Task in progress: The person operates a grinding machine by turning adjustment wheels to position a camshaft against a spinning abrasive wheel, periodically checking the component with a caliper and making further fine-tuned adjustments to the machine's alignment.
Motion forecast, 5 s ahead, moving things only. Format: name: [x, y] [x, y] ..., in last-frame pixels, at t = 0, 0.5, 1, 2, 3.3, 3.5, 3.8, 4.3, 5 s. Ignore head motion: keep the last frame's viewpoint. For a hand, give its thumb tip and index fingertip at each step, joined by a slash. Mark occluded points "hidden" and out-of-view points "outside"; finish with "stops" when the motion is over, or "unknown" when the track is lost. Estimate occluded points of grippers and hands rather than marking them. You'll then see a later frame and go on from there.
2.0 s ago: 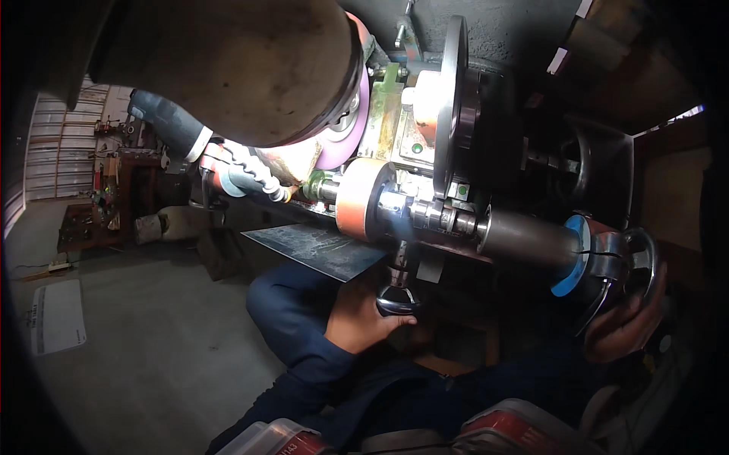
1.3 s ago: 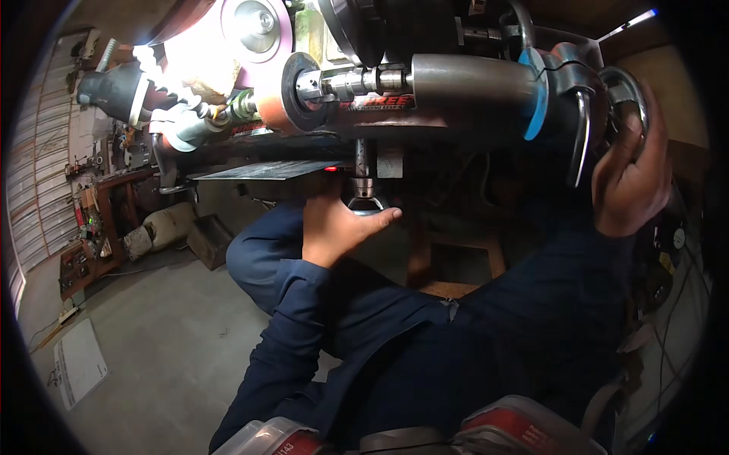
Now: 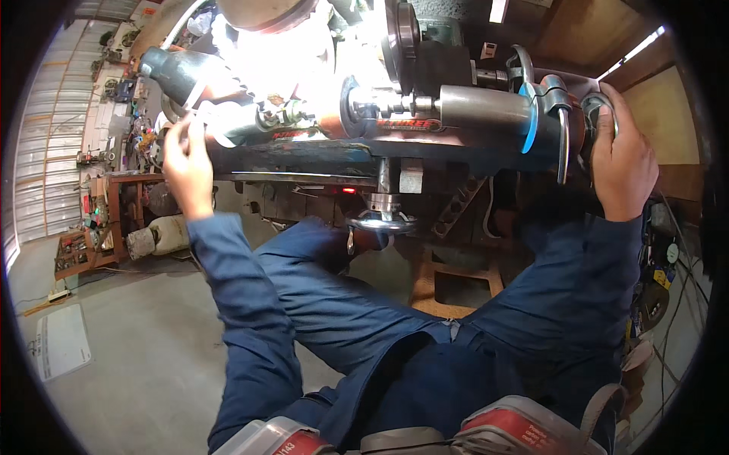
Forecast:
chrome spindle handwheel with crank: [597, 125] [602, 135] [600, 142] [609, 140] [602, 130] [605, 129] [599, 126] stops
steel camshaft: [294, 115] [311, 112] [321, 110] [342, 110] [319, 111] [317, 115] [307, 118] [296, 117] [294, 118]
left hand: [198, 124]/[195, 120] [218, 92]/[224, 83] [217, 99]/[221, 91] [220, 98]/[225, 80] [219, 97]/[222, 82] [218, 98]/[223, 86] [213, 98]/[217, 97] [210, 104]/[213, 98] [213, 103]/[209, 91]
right hand: [607, 103]/[605, 81] [601, 90]/[598, 85] [604, 87]/[599, 84] [595, 87]/[592, 97] [606, 139]/[632, 114] [617, 126]/[622, 100] [607, 95]/[601, 84] [609, 102]/[618, 93] [608, 94]/[603, 85]

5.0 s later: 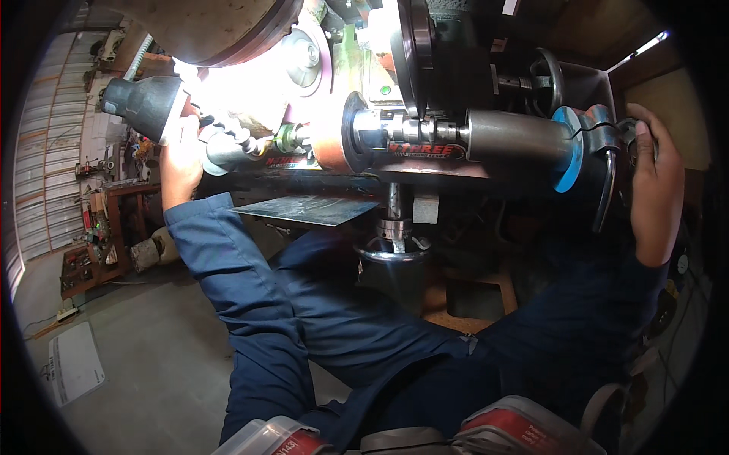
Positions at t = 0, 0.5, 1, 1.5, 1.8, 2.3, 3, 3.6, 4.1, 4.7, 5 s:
chrome spindle handwheel with crank: [629, 154] [631, 169] [632, 150] [637, 159] [639, 168] [636, 156] [639, 173] [647, 165] [643, 166] [639, 169] [635, 163]
left hand: [199, 122]/[194, 109] [193, 117]/[192, 103] [197, 121]/[193, 104] [192, 120]/[197, 113] [197, 122]/[198, 115] [379, 267]/[348, 240] [421, 265]/[395, 199] [406, 263]/[398, 213] [385, 254]/[395, 208] [385, 222]/[380, 214] [271, 289]/[238, 285]
right hand: [645, 118]/[637, 104] [620, 100]/[616, 104] [641, 110]/[636, 102] [650, 170]/[657, 145] [638, 197]/[665, 179] [648, 136]/[645, 99] [651, 196]/[662, 166] [656, 178]/[667, 157] [654, 175]/[664, 147] [649, 172]/[659, 140] [645, 163]/[657, 133]

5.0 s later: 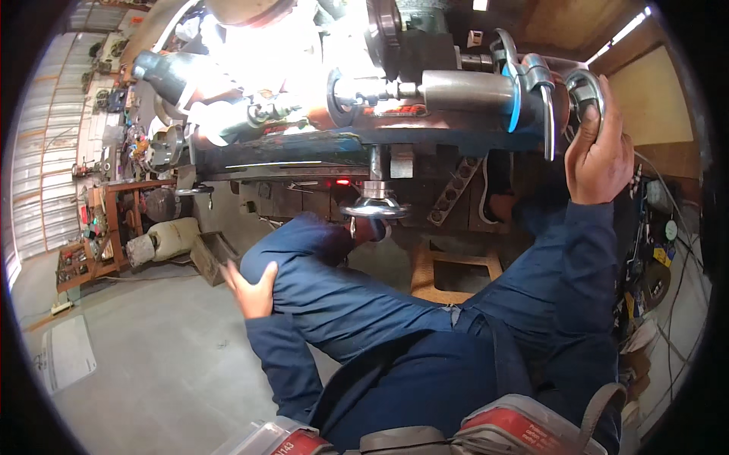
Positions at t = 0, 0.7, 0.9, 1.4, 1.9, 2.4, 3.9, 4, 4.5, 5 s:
chrome spindle handwheel with crank: [583, 105] [578, 105] [579, 105] [595, 117] [589, 108] [586, 109] [603, 115] [606, 116] [618, 113] [611, 116]
black gooseneck work lamp: [169, 75] [169, 75] [169, 75] [169, 75] [179, 71] [194, 78] stops
steel camshaft: [280, 110] [293, 104] [298, 98] [319, 103] [308, 104] [312, 102] [384, 72] [390, 72] [429, 59] [426, 58]
left hand: [263, 262]/[231, 259] [170, 195]/[184, 188] [200, 99]/[197, 86] [205, 102]/[202, 86] [194, 46]/[191, 61] [197, 95]/[194, 90] [203, 100]/[195, 104] [206, 99]/[197, 105] stops
right hand: [593, 103]/[600, 75] [585, 70]/[584, 54] [583, 65]/[581, 54] [561, 60]/[566, 77] [590, 81]/[584, 63] [588, 69]/[581, 55] [596, 68]/[586, 64] [593, 66]/[584, 67] [582, 77]/[585, 90] [617, 86]/[632, 72]

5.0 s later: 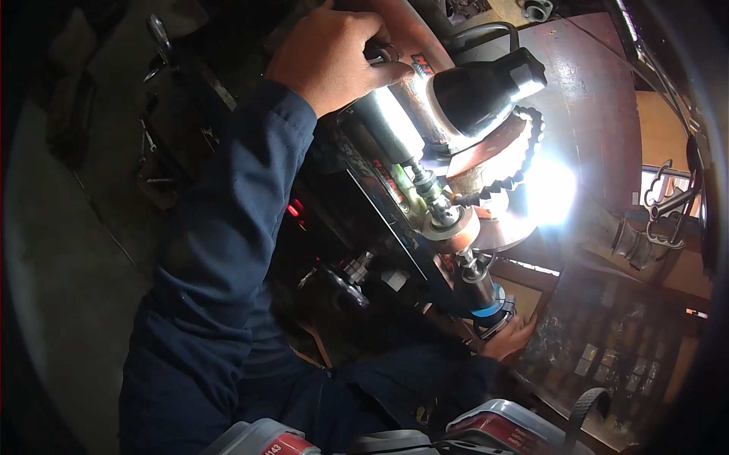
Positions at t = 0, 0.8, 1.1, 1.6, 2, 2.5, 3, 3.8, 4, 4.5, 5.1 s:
chrome spindle handwheel with crank: [497, 323] [497, 324] [497, 325] [496, 326] [496, 325] hidden hidden [498, 324] [496, 321] [499, 320] [491, 302]
left hand: [405, 69]/[388, 39] [399, 60]/[362, 47] [403, 59]/[361, 48] [410, 63]/[369, 46] [413, 62]/[369, 46] [409, 63]/[369, 45] [410, 62]/[373, 47] [404, 58]/[375, 41] [409, 59]/[376, 38] [389, 52]/[369, 27] outside
right hand: [514, 317]/[525, 315] [506, 296]/[498, 296] [510, 301]/[504, 300] [518, 313]/[516, 308] [509, 299]/[501, 298] unknown

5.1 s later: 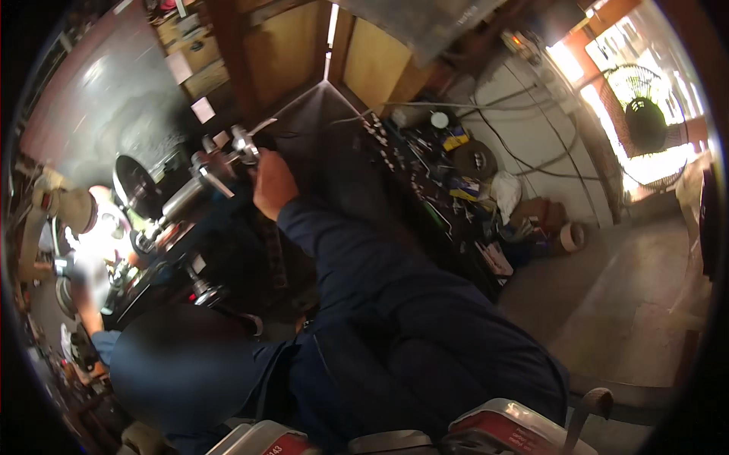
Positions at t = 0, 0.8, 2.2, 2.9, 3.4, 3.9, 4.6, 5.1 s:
chrome spindle handwheel with crank: [245, 146] [254, 153] [254, 153] [254, 153] [254, 153] [278, 143] [221, 180] [177, 217]
green digital caliper: hidden hidden hidden [353, 141] [289, 109] [281, 89] [218, 119] [148, 281]
steel camshaft: hidden hidden [126, 281] [126, 281] [126, 281] [148, 263] [143, 266] [118, 296]
left hand: [89, 292]/[83, 283] [82, 305]/[79, 299] [92, 298]/[93, 296] [95, 293]/[90, 294] [95, 297]/[92, 299] [96, 298]/[93, 299] [96, 297]/[93, 301] [97, 301]/[93, 306]
right hand: [256, 170]/[257, 153] [523, 178]/[525, 180] [487, 257]/[492, 250] [362, 173]/[367, 135] [283, 150]/[305, 143] [275, 124]/[307, 123] [229, 164]/[240, 167] [160, 315]/[165, 299]

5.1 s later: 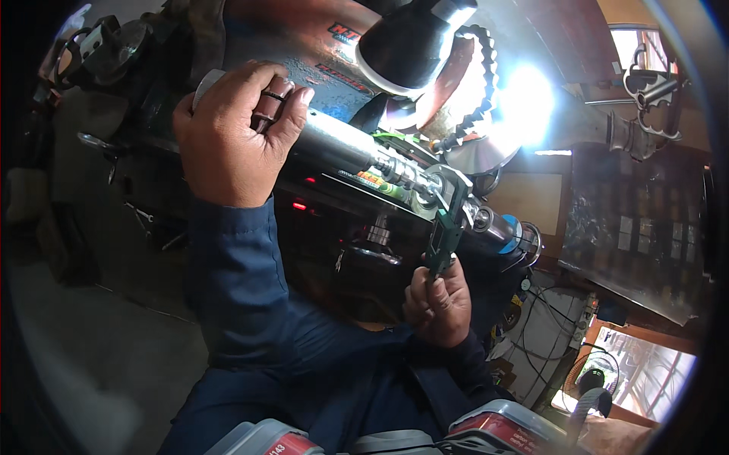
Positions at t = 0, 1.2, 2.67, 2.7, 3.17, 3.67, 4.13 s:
green digital caliper: [447, 225] [417, 226] stops
left hand: [309, 90]/[283, 75] [309, 91]/[287, 77] [299, 102]/[279, 83] [297, 102]/[280, 83] [290, 104]/[275, 83] [298, 107]/[281, 85] [298, 108]/[280, 86]
right hand: [439, 280]/[426, 253] [419, 256]/[382, 251] [434, 254]/[387, 279] [435, 253]/[389, 280] unknown

